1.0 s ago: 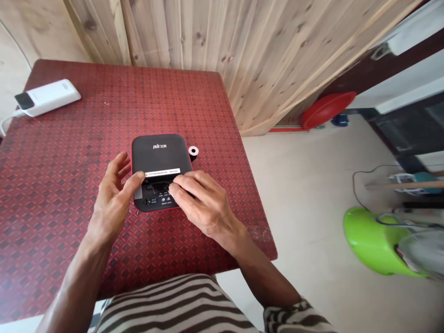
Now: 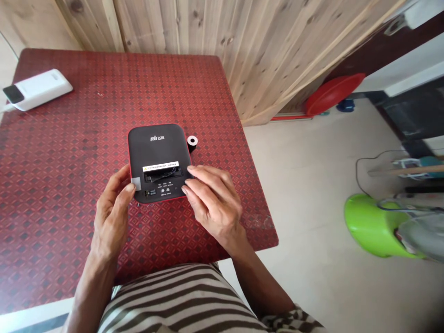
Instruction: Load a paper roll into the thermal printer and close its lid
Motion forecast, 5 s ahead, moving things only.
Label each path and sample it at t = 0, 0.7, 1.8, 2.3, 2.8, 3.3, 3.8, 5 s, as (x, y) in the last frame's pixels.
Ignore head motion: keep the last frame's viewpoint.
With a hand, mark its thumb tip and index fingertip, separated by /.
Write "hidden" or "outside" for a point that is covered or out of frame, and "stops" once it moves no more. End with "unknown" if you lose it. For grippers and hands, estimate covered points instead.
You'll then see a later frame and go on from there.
red and black thermal printer with hinged lid: (160, 164) (161, 163) (155, 160) stops
dark paper roll with white end: hidden hidden (155, 159) (215, 168) (199, 178) stops
dark paper roll with white end: (191, 142) (191, 142) (191, 142) (191, 142) (191, 142) (208, 131) (155, 159) (157, 158)
left hand: (132, 182)/(134, 165) (141, 183)/(142, 165) (135, 183)/(134, 164) (135, 182)/(134, 163) (135, 183)/(131, 162) (135, 183)/(133, 163) (137, 184)/(135, 164) (103, 132)/(107, 122)
right hand: (187, 188)/(182, 184) (199, 192)/(194, 184) (155, 158)/(151, 159) (208, 175)/(210, 162) (208, 170)/(203, 160) (196, 140)/(196, 130) (162, 157)/(155, 160) (167, 176)/(166, 184)

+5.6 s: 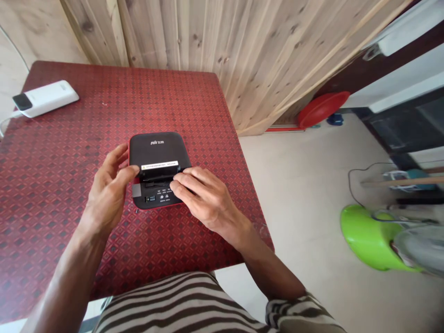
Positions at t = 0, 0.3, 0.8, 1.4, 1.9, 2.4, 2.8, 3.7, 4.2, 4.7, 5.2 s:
dark paper roll with white end: (197, 185) (197, 185) (197, 185) (197, 185) (197, 185) (197, 185) (197, 185) (197, 185) (197, 185) (197, 185) (204, 164)
dark paper roll with white end: hidden hidden hidden hidden hidden hidden (155, 165) (150, 168) (193, 145) (190, 149) (190, 149)
left hand: (142, 165)/(134, 145) (144, 170)/(138, 147) (144, 173)/(139, 145) (147, 171)/(132, 144) (141, 187)/(136, 165) (144, 186)/(137, 165) stops
right hand: (177, 186)/(170, 193) (180, 187)/(169, 193) (177, 188)/(164, 188) (180, 184)/(170, 181) (200, 193)/(194, 195) (200, 192)/(194, 195) (170, 171)/(158, 167) (160, 170)/(152, 166) (186, 149)/(189, 142) (206, 176)/(201, 168) (194, 176)/(192, 158)

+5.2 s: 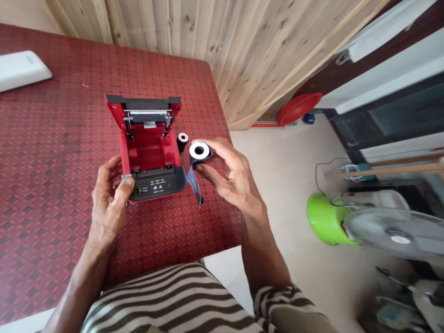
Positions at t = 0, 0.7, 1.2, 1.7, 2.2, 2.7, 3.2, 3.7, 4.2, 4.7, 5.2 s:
red and black thermal printer with hinged lid: (150, 153) (150, 152) (150, 153) (150, 154) (152, 161) (151, 160) (153, 160) (151, 159) (150, 157) (149, 156) (146, 155)
dark paper roll with white end: (199, 154) (149, 158) (148, 161) (150, 157) (152, 164) hidden hidden hidden (150, 156) (144, 154) (148, 154)
right hand: (188, 166)/(187, 148) (153, 149)/(147, 155) (151, 158)/(136, 157) (153, 176)/(155, 179) (173, 181)/(165, 188) (173, 179)/(163, 183) (193, 184)/(189, 173) (194, 183)/(190, 174) (197, 178)/(190, 169) (145, 146)/(141, 153) (152, 155)/(146, 150)

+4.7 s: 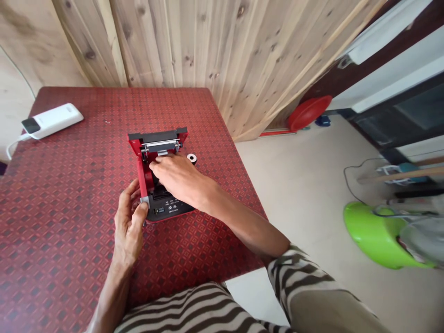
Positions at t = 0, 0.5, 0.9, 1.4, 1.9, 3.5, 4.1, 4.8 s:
dark paper roll with white end: (159, 176) (163, 177) (208, 194) (201, 196) stops
dark paper roll with white end: (191, 160) (191, 160) (191, 160) (191, 160) (221, 155) (166, 176) hidden hidden
left hand: (145, 199)/(140, 179) (145, 197)/(140, 179) (143, 198)/(139, 177) (143, 197)/(139, 178) (144, 199)/(140, 178) (123, 123)/(127, 136) (152, 184)/(146, 168) (148, 198)/(142, 178)
right hand: (159, 169)/(155, 175) (166, 178)/(161, 173) (203, 200)/(203, 190) (208, 169)/(203, 161) (210, 168)/(202, 148) (177, 194)/(170, 199) (184, 195)/(174, 200) (202, 200)/(196, 191)

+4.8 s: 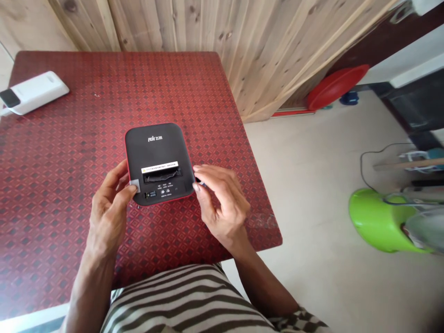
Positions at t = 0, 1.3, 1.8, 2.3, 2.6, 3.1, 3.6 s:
red and black thermal printer with hinged lid: (159, 164) (154, 158) (154, 157) (153, 154) (154, 155) (156, 158) (158, 158)
dark paper roll with white end: (198, 181) (198, 181) (198, 181) (198, 181) (197, 181) (153, 161) (153, 162)
dark paper roll with white end: hidden (151, 156) (197, 140) (191, 147) stops
right hand: (197, 185)/(189, 176) (154, 154)/(147, 157) (190, 146)/(194, 138) (206, 176)/(201, 167) (193, 186)/(191, 177) (161, 161)/(155, 163) (158, 155)/(155, 160)

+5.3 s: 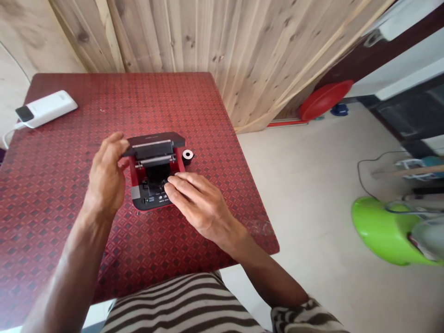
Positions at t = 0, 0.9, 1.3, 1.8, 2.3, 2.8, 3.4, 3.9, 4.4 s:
red and black thermal printer with hinged lid: (157, 172) (156, 172) (158, 173) (158, 170) (154, 162) stops
dark paper roll with white end: (158, 174) hidden hidden hidden (155, 166) (149, 167) (193, 188) stops
dark paper roll with white end: (187, 156) (187, 156) (187, 156) (187, 156) (187, 156) (187, 156) (187, 156) (188, 156) (198, 140)
right hand: (173, 194)/(161, 192) (173, 191)/(169, 190) (199, 195)/(193, 188) (196, 191)/(190, 187) (160, 164)/(155, 168) (151, 166)/(149, 167) (191, 194)/(190, 185) (192, 161)/(187, 150) (192, 154)/(189, 143)

